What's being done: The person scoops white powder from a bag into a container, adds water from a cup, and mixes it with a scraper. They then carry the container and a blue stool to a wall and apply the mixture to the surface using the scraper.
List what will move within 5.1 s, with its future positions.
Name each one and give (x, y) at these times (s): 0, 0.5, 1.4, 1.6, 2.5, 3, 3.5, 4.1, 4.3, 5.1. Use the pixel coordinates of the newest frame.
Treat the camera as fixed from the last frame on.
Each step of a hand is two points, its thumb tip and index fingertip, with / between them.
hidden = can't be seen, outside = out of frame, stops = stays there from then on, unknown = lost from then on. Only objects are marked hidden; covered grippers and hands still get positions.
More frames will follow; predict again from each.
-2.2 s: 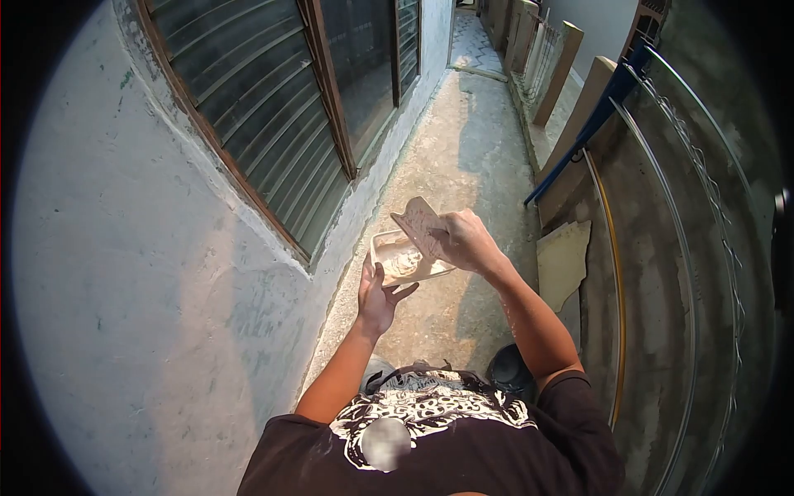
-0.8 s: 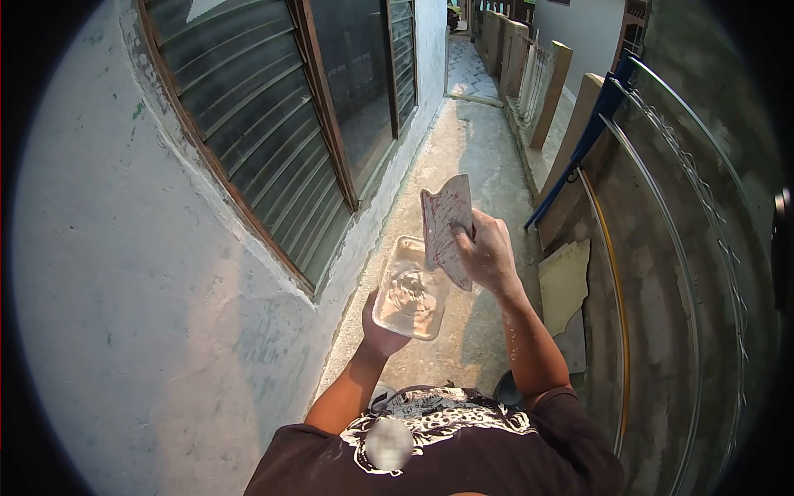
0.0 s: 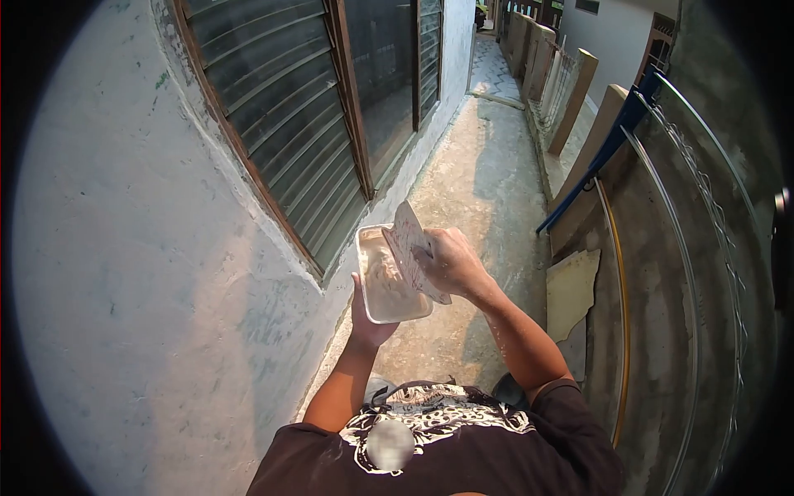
white rectangular plastic container: (388, 277) (309, 317) (266, 494) outside outside outside outside outside outside outside
flat plaster-stained scraper: (413, 250) (317, 285) (260, 483) outside outside outside outside outside outside outside
left hand: (353, 272)/(387, 257) (280, 327)/(296, 300) outside/(248, 480) outside outside outside outside outside outside outside
right hand: (413, 251)/(418, 250) (321, 281)/(324, 277) (263, 485)/(262, 474) outside outside outside outside outside outside outside

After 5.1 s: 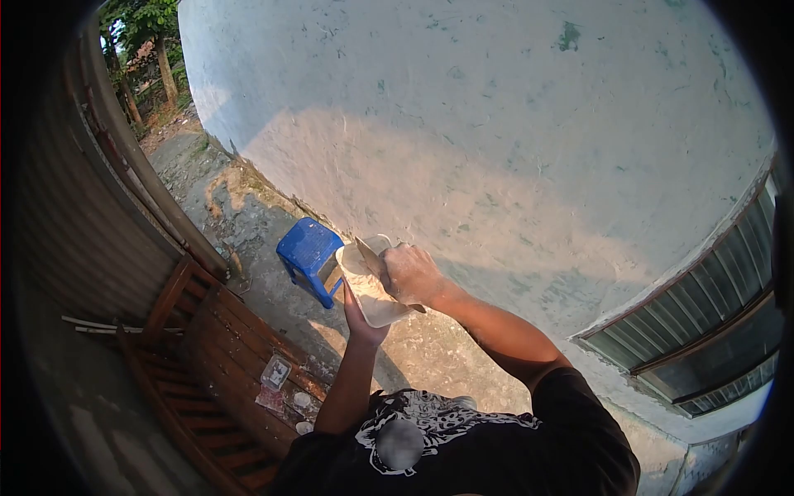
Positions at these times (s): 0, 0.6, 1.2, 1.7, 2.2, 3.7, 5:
white rectangular plastic container: (371, 284) (391, 286) (403, 290) (402, 284) (418, 285) (429, 297) (430, 292)
flat plaster-stained scraper: (378, 268) (400, 270) (407, 267) (417, 270) (437, 268) (440, 278) (438, 271)
left hand: (348, 275)/(371, 256) (368, 277)/(391, 261) (376, 278)/(401, 262) (378, 275)/(405, 261) (388, 275)/(415, 263) (402, 278)/(428, 268) (406, 278)/(431, 269)
right hand: (387, 274)/(395, 269) (404, 278)/(414, 271) (408, 276)/(417, 269) (424, 278)/(429, 267) (444, 272)/(450, 262) (441, 278)/(448, 272) (441, 280)/(447, 268)

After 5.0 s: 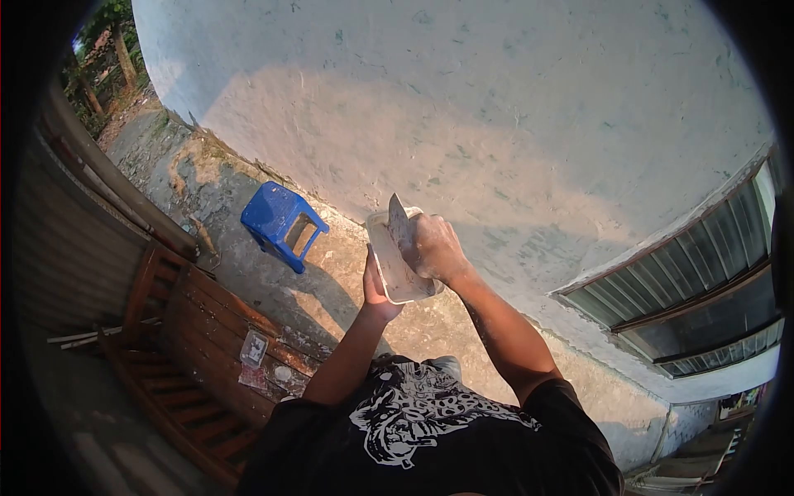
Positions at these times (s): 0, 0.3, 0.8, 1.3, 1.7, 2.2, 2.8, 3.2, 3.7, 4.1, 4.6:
white rectangular plastic container: (398, 259) (364, 250) (325, 197) (273, 90) (230, 112) (205, 192) (208, 201) (192, 193) (160, 159) (151, 118) (138, 102)
flat plaster-stained scraper: (406, 236) (381, 232) (327, 164) (287, 72) (236, 94) (218, 177) (222, 194) (205, 184) (171, 150) (160, 110) (146, 95)
blue plastic stool: (283, 224) (283, 224) (283, 224) (283, 224) (283, 224) (283, 224) (279, 218) (254, 200) (222, 171) (199, 137) (171, 109)
left hand: (370, 245)/(397, 233) (332, 242)/(358, 224) (296, 189)/(319, 174) (266, 86)/(268, 82) (209, 114)/(226, 98) (190, 196)/(201, 185) (197, 199)/(210, 196) (181, 192)/(194, 187) (151, 160)/(162, 153) (144, 117)/(153, 114) (142, 100)/(140, 100)
right hand: (409, 246)/(416, 232) (383, 230)/(393, 226) (328, 163)/(332, 155) (286, 68)/(294, 68) (238, 91)/(246, 89) (246, 162)/(250, 165) (283, 213)/(305, 224) (247, 191)/(257, 193) (217, 153)/(218, 156) (204, 119)/(201, 127) (179, 91)/(176, 97)

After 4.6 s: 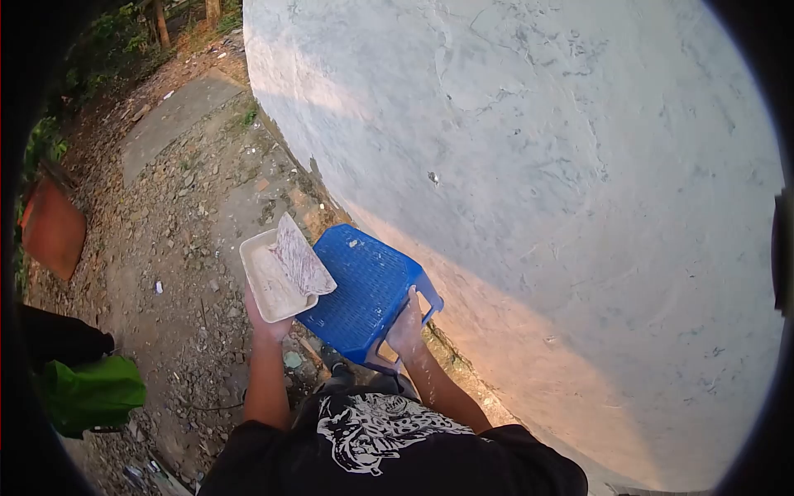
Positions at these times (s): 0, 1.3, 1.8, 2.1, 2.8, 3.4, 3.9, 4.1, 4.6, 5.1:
white rectangular plastic container: (275, 277) (224, 170) (225, 194) (243, 221) (247, 233) (241, 215) (222, 193) (223, 186) (221, 180) (222, 176)
flat plaster-stained scraper: (301, 257) (241, 174) (239, 201) (257, 227) (261, 244) (252, 214) (232, 183) (232, 172) (219, 155) (218, 160)
blue plastic stool: (366, 293) (270, 208) (298, 252) (313, 250) (321, 257) (209, 235) stops
left hand: (296, 289)/(276, 257) (222, 179)/(232, 162) (223, 212)/(233, 187) (240, 223)/(248, 214) (242, 236)/(253, 229) (237, 197)/(254, 205) (217, 173)/(237, 180) (219, 167)/(238, 173) (220, 156)/(236, 164) (218, 152)/(237, 159)
right hand: (414, 285)/(391, 279) (307, 225)/(303, 227) (331, 290)/(327, 276) (343, 278)/(341, 273) (318, 286)/(336, 301) (243, 228)/(260, 228) (222, 195)/(230, 199) (223, 187)/(229, 190) (215, 168)/(222, 175) (212, 165)/(225, 174)

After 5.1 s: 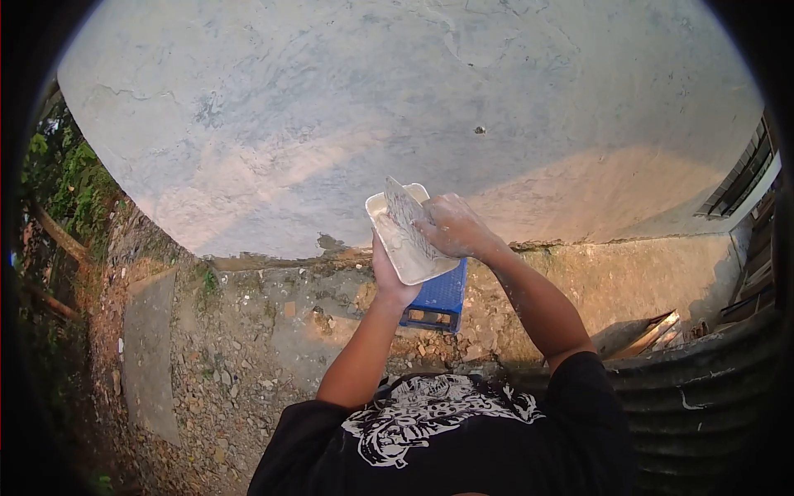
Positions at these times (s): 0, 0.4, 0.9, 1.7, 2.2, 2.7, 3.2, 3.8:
white rectangular plastic container: (409, 237) (404, 235) (405, 238) (421, 247) (418, 236) (419, 232) (426, 242) (402, 228)
left hand: (379, 225)/(408, 209) (377, 223)/(407, 205) (376, 231)/(408, 213) (390, 234)/(422, 221) (387, 230)/(417, 212) (382, 227)/(412, 208) (390, 227)/(416, 215) (370, 223)/(397, 203)
right hand: (418, 220)/(430, 220) (416, 228)/(425, 228) (432, 231)/(441, 231) (429, 238)/(434, 234) (436, 237)/(439, 235) (437, 223)/(445, 225) (426, 219)/(430, 217) (427, 219)/(432, 216)

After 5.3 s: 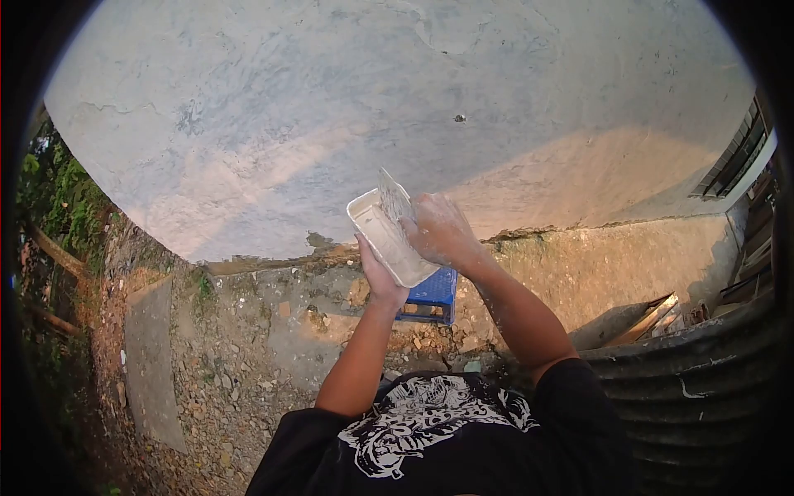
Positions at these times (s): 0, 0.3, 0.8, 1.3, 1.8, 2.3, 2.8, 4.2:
white rectangular plastic container: (390, 239) (385, 232) (384, 227) (381, 218) (407, 219) (411, 226) (395, 212) (380, 203)
flat plaster-stained scraper: (397, 207) (396, 204) (400, 207) (406, 239) (453, 199) (467, 205) (420, 212) (457, 149)
left hand: (358, 232)/(383, 210) (354, 228)/(381, 206) (348, 222)/(375, 200) (352, 217)/(383, 194) (371, 209)/(409, 191) (372, 214)/(407, 197) (363, 209)/(390, 190) (343, 201)/(373, 179)
right hand: (403, 224)/(414, 217) (403, 217)/(416, 216) (415, 215)/(415, 210) (429, 256)/(417, 238) (460, 197)/(459, 184) (468, 202)/(469, 189) (440, 229)/(435, 213) (468, 140)/(466, 137)

